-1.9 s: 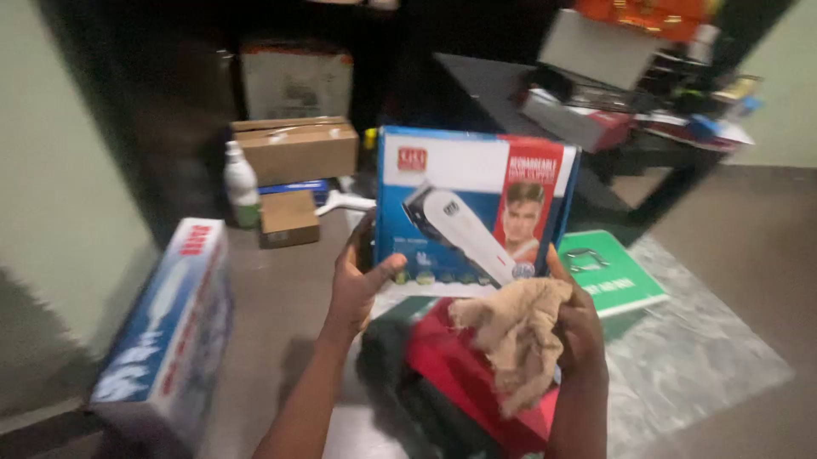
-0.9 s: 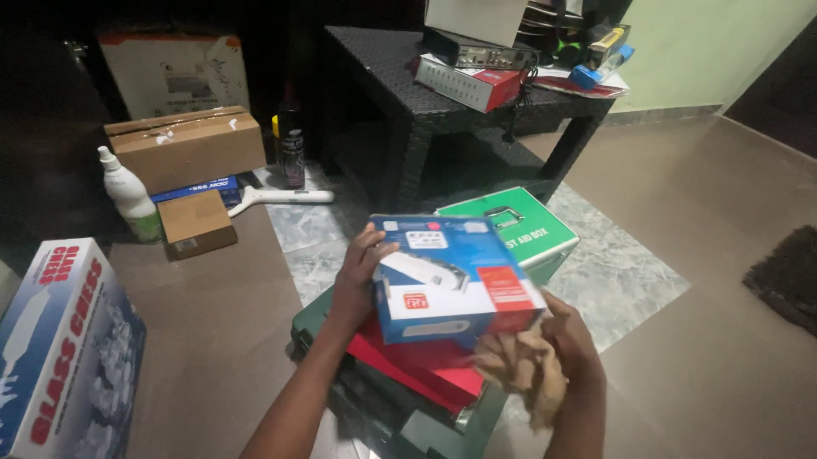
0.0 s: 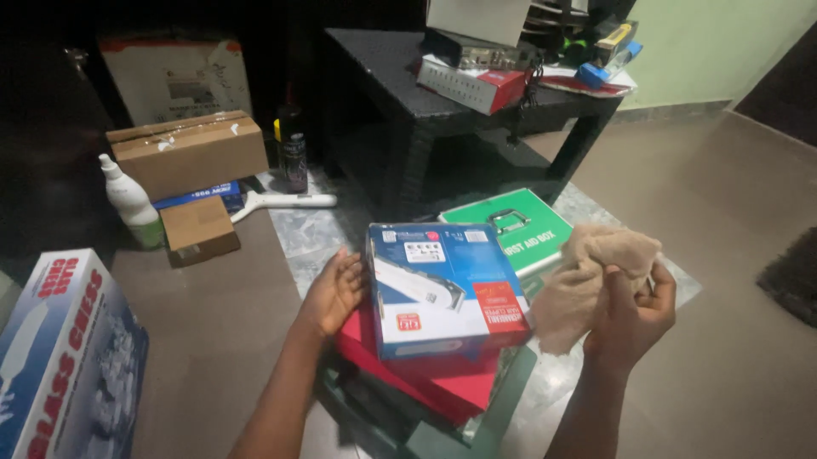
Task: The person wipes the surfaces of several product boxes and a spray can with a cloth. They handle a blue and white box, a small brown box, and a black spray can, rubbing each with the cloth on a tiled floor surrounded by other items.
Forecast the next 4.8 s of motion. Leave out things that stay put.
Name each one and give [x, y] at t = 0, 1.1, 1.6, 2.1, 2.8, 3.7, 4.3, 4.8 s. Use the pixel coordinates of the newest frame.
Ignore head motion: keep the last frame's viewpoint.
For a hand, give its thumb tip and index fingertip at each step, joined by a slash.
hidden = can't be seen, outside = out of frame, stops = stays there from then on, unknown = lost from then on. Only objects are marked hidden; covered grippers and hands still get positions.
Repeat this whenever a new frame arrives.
blue and white hair clipper box: [447, 288] [431, 287] [446, 288] [440, 277] [436, 269] [444, 278] [429, 285] [432, 279]
beige cloth: [590, 278] [500, 234] [480, 225] [414, 266] [482, 335] [392, 282] [474, 241] [507, 289]
left hand: [343, 253]/[363, 255] [382, 267]/[365, 213] [387, 271]/[363, 214] [329, 239]/[351, 205] [352, 220]/[352, 198] [360, 229]/[373, 231] [366, 241]/[371, 231] [366, 242]/[367, 223]
right hand: [615, 269]/[641, 255] [498, 228]/[539, 199] [425, 239]/[454, 204] [355, 302]/[365, 256] [429, 449]/[431, 410] [357, 330]/[351, 273] [458, 236]/[473, 200] [506, 285]/[541, 254]

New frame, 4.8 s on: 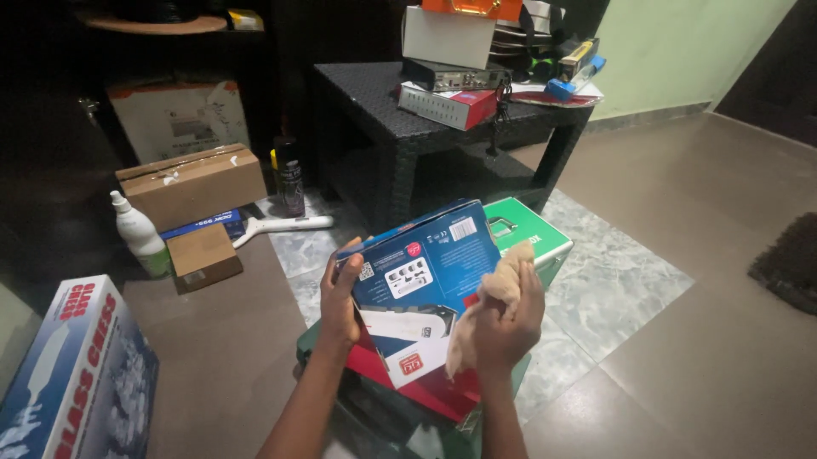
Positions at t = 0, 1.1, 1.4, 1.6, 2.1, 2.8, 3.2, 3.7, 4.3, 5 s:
blue and white hair clipper box: [424, 293] [433, 288] [440, 284] [439, 283] [424, 300] [447, 277] [487, 274] [449, 260] [439, 264] [441, 260]
beige cloth: [495, 300] [386, 328] [389, 300] [398, 295] [479, 267] [569, 289] [584, 264] [562, 279] [476, 276] [481, 325]
left hand: [359, 261]/[360, 244] [329, 262]/[354, 250] [333, 268]/[354, 254] [339, 273]/[356, 259] [341, 296]/[350, 280] [410, 301]/[384, 255] [418, 285]/[422, 245] [397, 304]/[410, 274] [400, 319]/[403, 266] [395, 310]/[404, 275]
right hand: [494, 296]/[524, 265] [364, 375]/[351, 337] [374, 345]/[351, 310] [380, 329]/[360, 297] [475, 253]/[486, 233] [574, 279]/[567, 264] [564, 274]/[551, 262] [575, 276]/[578, 252] [453, 272]/[465, 253] [504, 301]/[491, 293]

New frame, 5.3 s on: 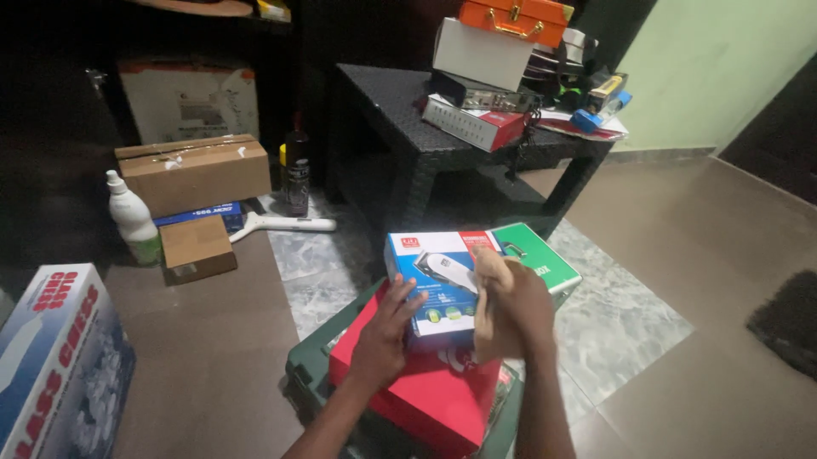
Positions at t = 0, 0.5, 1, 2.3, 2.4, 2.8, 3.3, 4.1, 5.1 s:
blue and white hair clipper box: [453, 283] [453, 286] [464, 284] [464, 278] [468, 282] [534, 278] [501, 294] [466, 264] [450, 253]
beige cloth: [492, 287] [481, 261] [437, 256] [558, 321] [528, 318] [510, 311] [581, 296] [560, 272] [534, 234]
left hand: [400, 328]/[424, 294] [421, 338]/[426, 301] [396, 332]/[425, 295] [419, 310]/[418, 271] [437, 303]/[426, 267] [474, 320]/[461, 280] [464, 325]/[446, 280] [432, 315]/[407, 248] [438, 280]/[403, 218]
right hand: [498, 278]/[505, 266] [452, 231]/[470, 217] [395, 239]/[404, 222] [549, 341]/[548, 301] [503, 338]/[501, 322] [455, 348]/[464, 338] [544, 310]/[560, 297] [572, 270]/[585, 236] [520, 245]/[502, 206]

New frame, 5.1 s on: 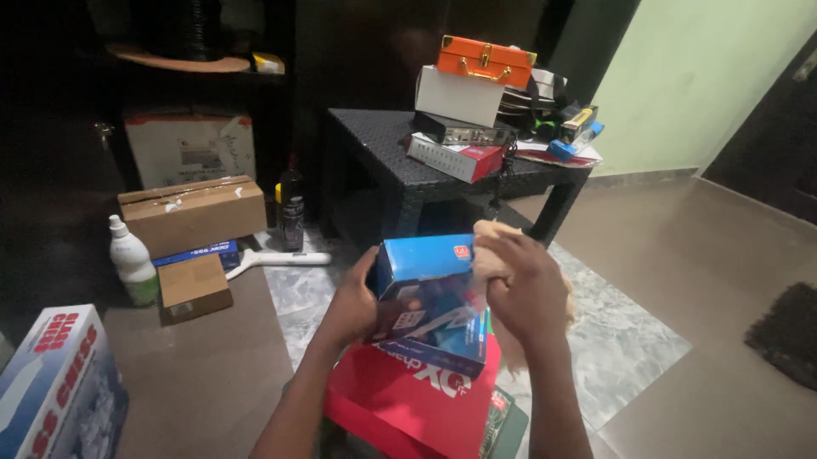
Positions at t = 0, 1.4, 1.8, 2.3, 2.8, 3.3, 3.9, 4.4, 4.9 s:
blue and white hair clipper box: [434, 283] [351, 274] [328, 290] [349, 290] [359, 289] [396, 292] [457, 322] [465, 320] [465, 320]
beige cloth: [508, 261] [503, 324] [384, 278] [442, 346] [474, 374] [513, 429] [504, 424] [552, 378] [395, 358]
left hand: [422, 309]/[390, 251] [292, 306]/[296, 290] [278, 315]/[289, 285] [297, 317]/[299, 290] [293, 318]/[296, 303] [384, 332]/[352, 284] [413, 364]/[423, 334] [353, 369]/[362, 319] [311, 363]/[320, 336]
right hand: [496, 273]/[477, 237] [512, 292]/[515, 275] [389, 309]/[379, 255] [455, 324]/[451, 287] [498, 368]/[496, 343] [528, 385]/[524, 396] [501, 389]/[523, 385] [577, 368]/[585, 353] [413, 332]/[427, 301]

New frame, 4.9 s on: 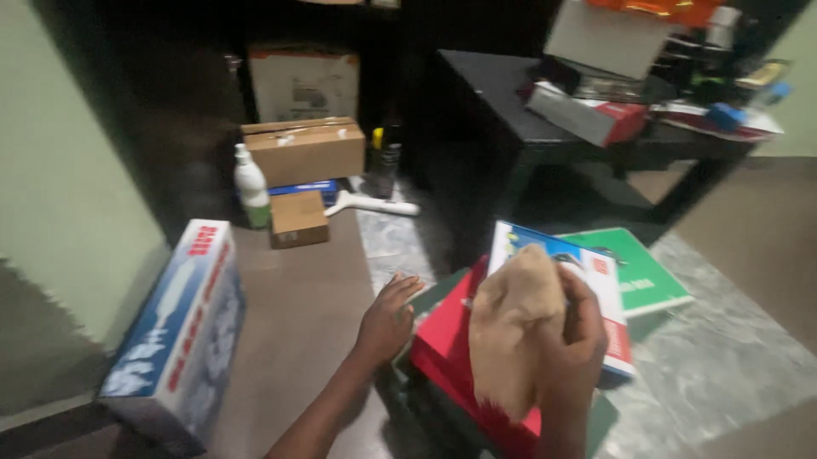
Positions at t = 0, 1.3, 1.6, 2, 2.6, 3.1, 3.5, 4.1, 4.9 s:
beige cloth: [517, 325] [342, 306] [347, 315] [353, 326] [344, 315] hidden hidden hidden [347, 318]
small brown cardboard box: [297, 218] [297, 218] [297, 218] [297, 218] [328, 233] [329, 280] [342, 314] [348, 335] [297, 334]
left hand: [408, 308]/[419, 283] [315, 264]/[285, 240] [325, 240]/[269, 222] [327, 227]/[275, 210] [309, 240]/[296, 230] [260, 286]/[301, 273] [286, 315]/[308, 310] [291, 325]/[304, 302] [259, 333]/[246, 321]
right hand: [543, 302]/[562, 271] [304, 334]/[320, 305] [310, 350]/[326, 317] [316, 355]/[328, 328] [309, 345]/[326, 314] [340, 303]/[356, 283] [336, 322]/[366, 293] [352, 356]/[376, 311] [318, 375]/[321, 358]

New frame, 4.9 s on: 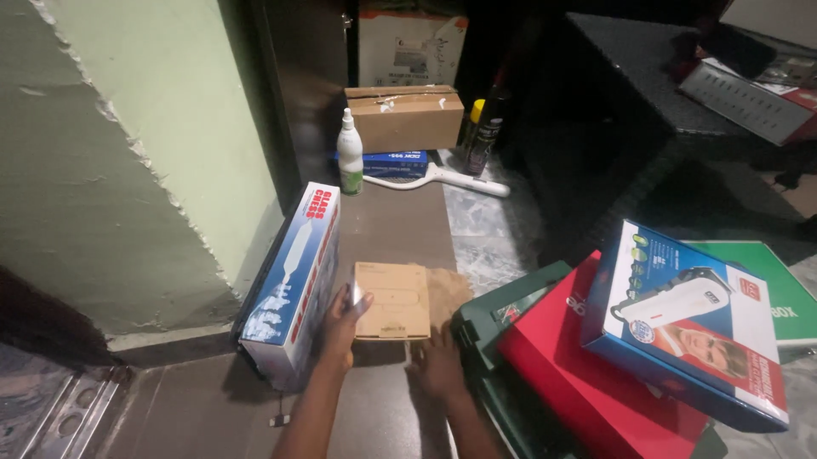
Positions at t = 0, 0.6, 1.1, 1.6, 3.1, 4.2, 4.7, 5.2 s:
beige cloth: [447, 296] [441, 297] [437, 320] [419, 335] [409, 359] [406, 324] [398, 357] [410, 369]
small brown cardboard box: [391, 302] [381, 300] [402, 315] [403, 318] [410, 316] [395, 302] stops
left hand: [369, 299]/[352, 285] [362, 296]/[345, 285] [380, 303]/[380, 297] [382, 322]/[378, 279] [403, 346]/[382, 287] [397, 342]/[364, 291] [387, 352]/[366, 292] [372, 347]/[358, 307]
right hand: [415, 347]/[418, 330] [425, 336]/[430, 323] [454, 304]/[471, 307] [399, 349]/[395, 319] [403, 352]/[413, 324] [401, 313]/[409, 294] [391, 348]/[392, 326] [394, 358]/[398, 336]

